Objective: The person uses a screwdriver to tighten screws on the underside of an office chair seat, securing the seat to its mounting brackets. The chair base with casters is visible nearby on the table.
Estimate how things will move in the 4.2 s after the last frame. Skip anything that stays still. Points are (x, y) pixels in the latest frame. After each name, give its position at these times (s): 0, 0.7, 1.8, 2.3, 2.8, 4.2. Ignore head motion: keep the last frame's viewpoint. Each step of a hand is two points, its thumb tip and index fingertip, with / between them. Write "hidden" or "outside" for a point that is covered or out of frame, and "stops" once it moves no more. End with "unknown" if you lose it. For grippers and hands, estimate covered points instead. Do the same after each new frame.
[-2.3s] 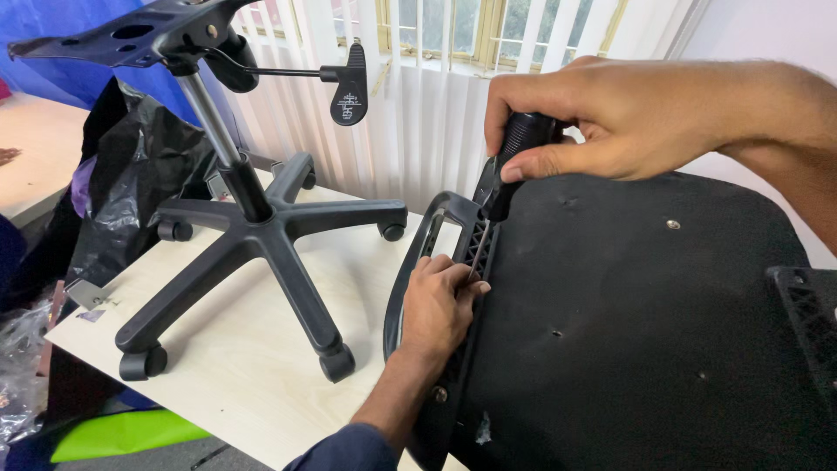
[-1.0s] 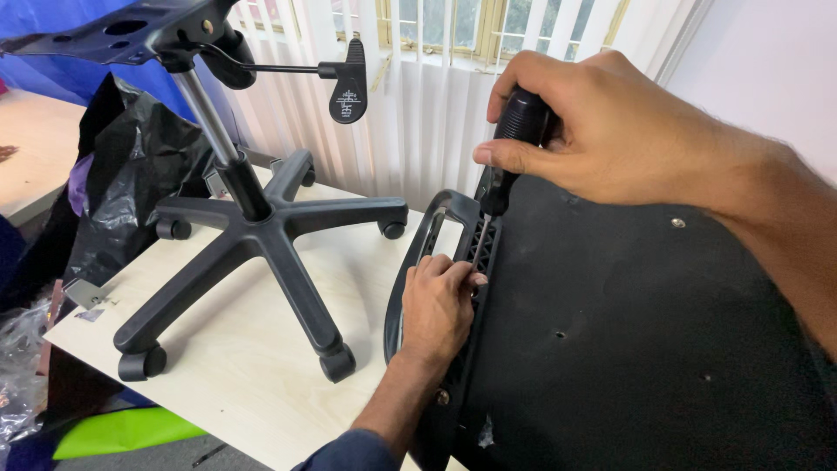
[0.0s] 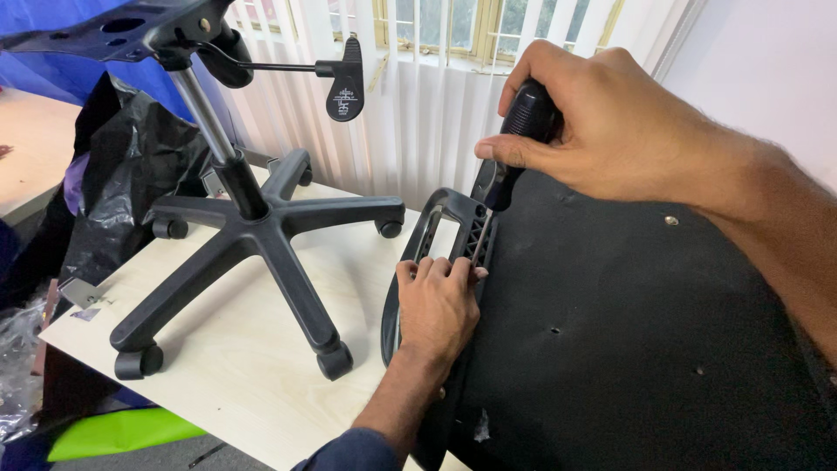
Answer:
left hand: (476, 270)/(466, 276) (480, 268)/(468, 272) (477, 271)/(468, 273) (478, 270)/(472, 275) (479, 275)/(468, 272) (476, 288)/(467, 279)
right hand: (493, 149)/(520, 110) (504, 150)/(518, 107) (508, 168)/(508, 117) (501, 169)/(501, 119) (488, 138)/(498, 116) (513, 163)/(511, 127)

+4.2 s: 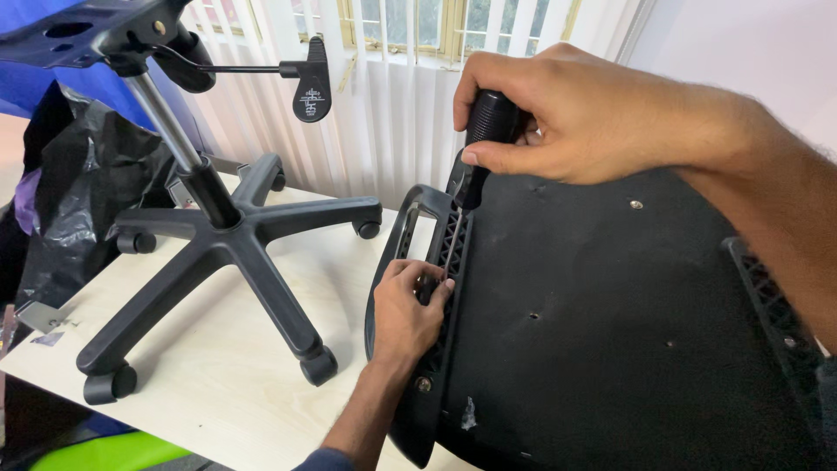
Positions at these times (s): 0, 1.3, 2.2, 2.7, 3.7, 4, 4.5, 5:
black-handled screwdriver: (477, 166) (455, 176) (467, 155) (468, 167) (464, 173) (475, 169) (474, 173) (478, 178)
right hand: (471, 157)/(467, 122) (439, 165)/(452, 140) (452, 131)/(464, 107) (462, 154)/(456, 134) (461, 161)/(454, 144) (463, 145)/(472, 119) (454, 139)/(523, 134) (462, 148)/(521, 142)

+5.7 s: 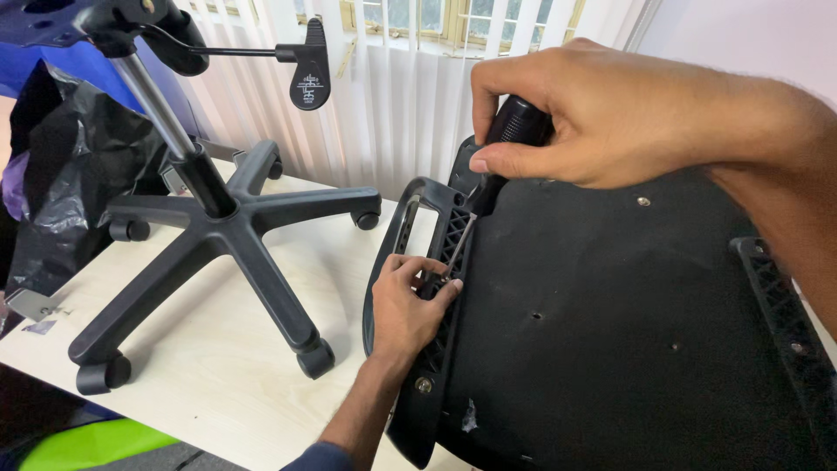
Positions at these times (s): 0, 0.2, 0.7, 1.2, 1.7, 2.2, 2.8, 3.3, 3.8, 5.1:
black-handled screwdriver: (494, 175) (494, 170) (488, 167) (476, 162) (500, 165) (478, 161) (481, 159) (478, 145) (483, 149) (481, 154)
right hand: (475, 163)/(499, 139) (476, 163)/(490, 138) (477, 159)/(490, 134) (452, 143)/(467, 123) (493, 161)/(499, 140) (458, 154)/(471, 131) (460, 135)/(476, 119) (455, 113)/(480, 75) (458, 131)/(478, 109) (462, 130)/(470, 93)

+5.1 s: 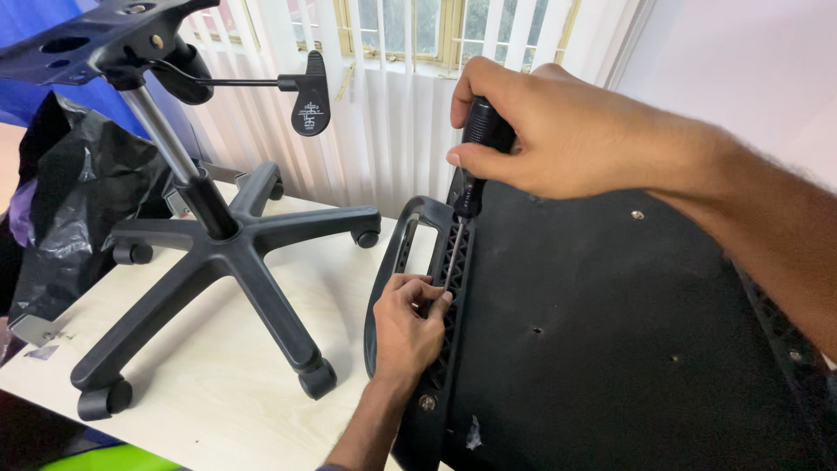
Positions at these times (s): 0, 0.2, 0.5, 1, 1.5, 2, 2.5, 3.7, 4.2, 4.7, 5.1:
black-handled screwdriver: (475, 177) (474, 184) (477, 188) (487, 188) (475, 179) (489, 192) (482, 185) (474, 189) (455, 192) (465, 193) (479, 198)
left hand: (447, 296)/(443, 296) (449, 292)/(442, 293) (445, 293)/(442, 291) (442, 297)/(446, 282) (457, 300)/(408, 272) (463, 305)/(445, 320) (467, 305)/(438, 317) (454, 292)/(444, 288) (451, 295)/(440, 293) (451, 295)/(441, 290) (449, 290)/(450, 280)
right hand: (455, 155)/(462, 120) (460, 160)/(484, 126) (456, 181)/(467, 146) (503, 191)/(502, 171) (473, 169)/(472, 127) (489, 183)/(486, 152) (474, 206)/(470, 139) (462, 208)/(455, 152) (444, 175)/(441, 160) (433, 160)/(448, 149) (462, 178)/(471, 165)

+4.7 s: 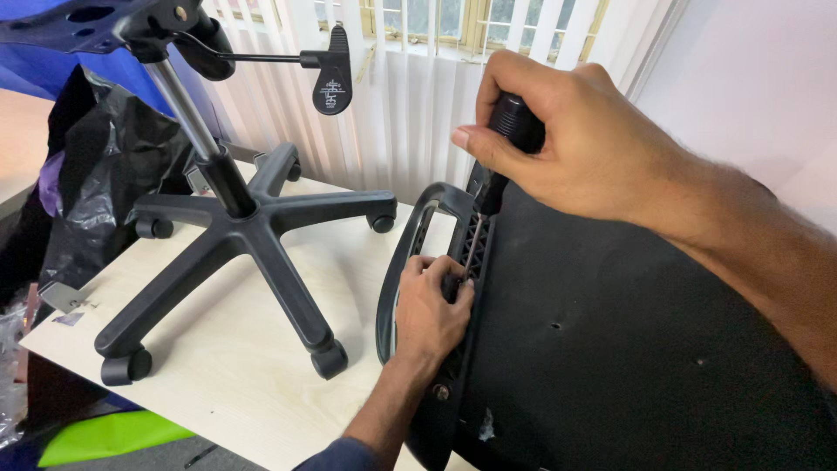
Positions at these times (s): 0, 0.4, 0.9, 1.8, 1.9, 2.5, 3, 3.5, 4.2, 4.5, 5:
black-handled screwdriver: (497, 175) (512, 181) (520, 172) (514, 170) (510, 172) (523, 166) (523, 175) (526, 170) (525, 169) (531, 171) (520, 182)
right hand: (465, 139)/(481, 129) (495, 159)/(505, 146) (510, 152)/(512, 126) (487, 148)/(508, 126) (488, 152)/(508, 134) (509, 156)/(513, 133) (499, 153)/(528, 128) (506, 133)/(545, 128) (513, 142)/(530, 128) (519, 136)/(556, 122) (505, 154)/(540, 133)

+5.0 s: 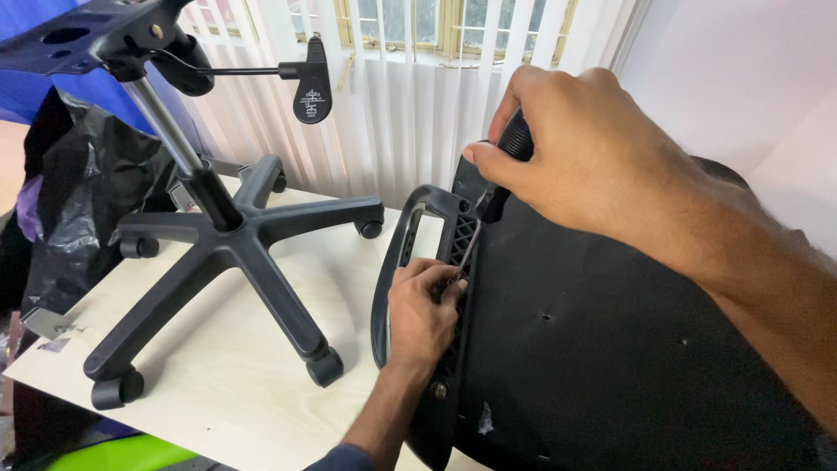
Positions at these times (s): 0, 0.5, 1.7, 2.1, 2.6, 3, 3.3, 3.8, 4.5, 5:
black-handled screwdriver: (502, 183) (485, 189) (493, 184) (481, 177) (482, 182) (488, 180) (484, 189) (494, 180) (504, 179) (498, 173)
right hand: (486, 156)/(519, 135) (469, 160)/(500, 139) (482, 161)/(501, 145) (463, 155)/(487, 134) (465, 158)/(487, 143) (468, 176)/(487, 159) (474, 201)/(480, 177) (491, 174)/(499, 116) (497, 164)/(507, 141) (488, 155)/(496, 133)

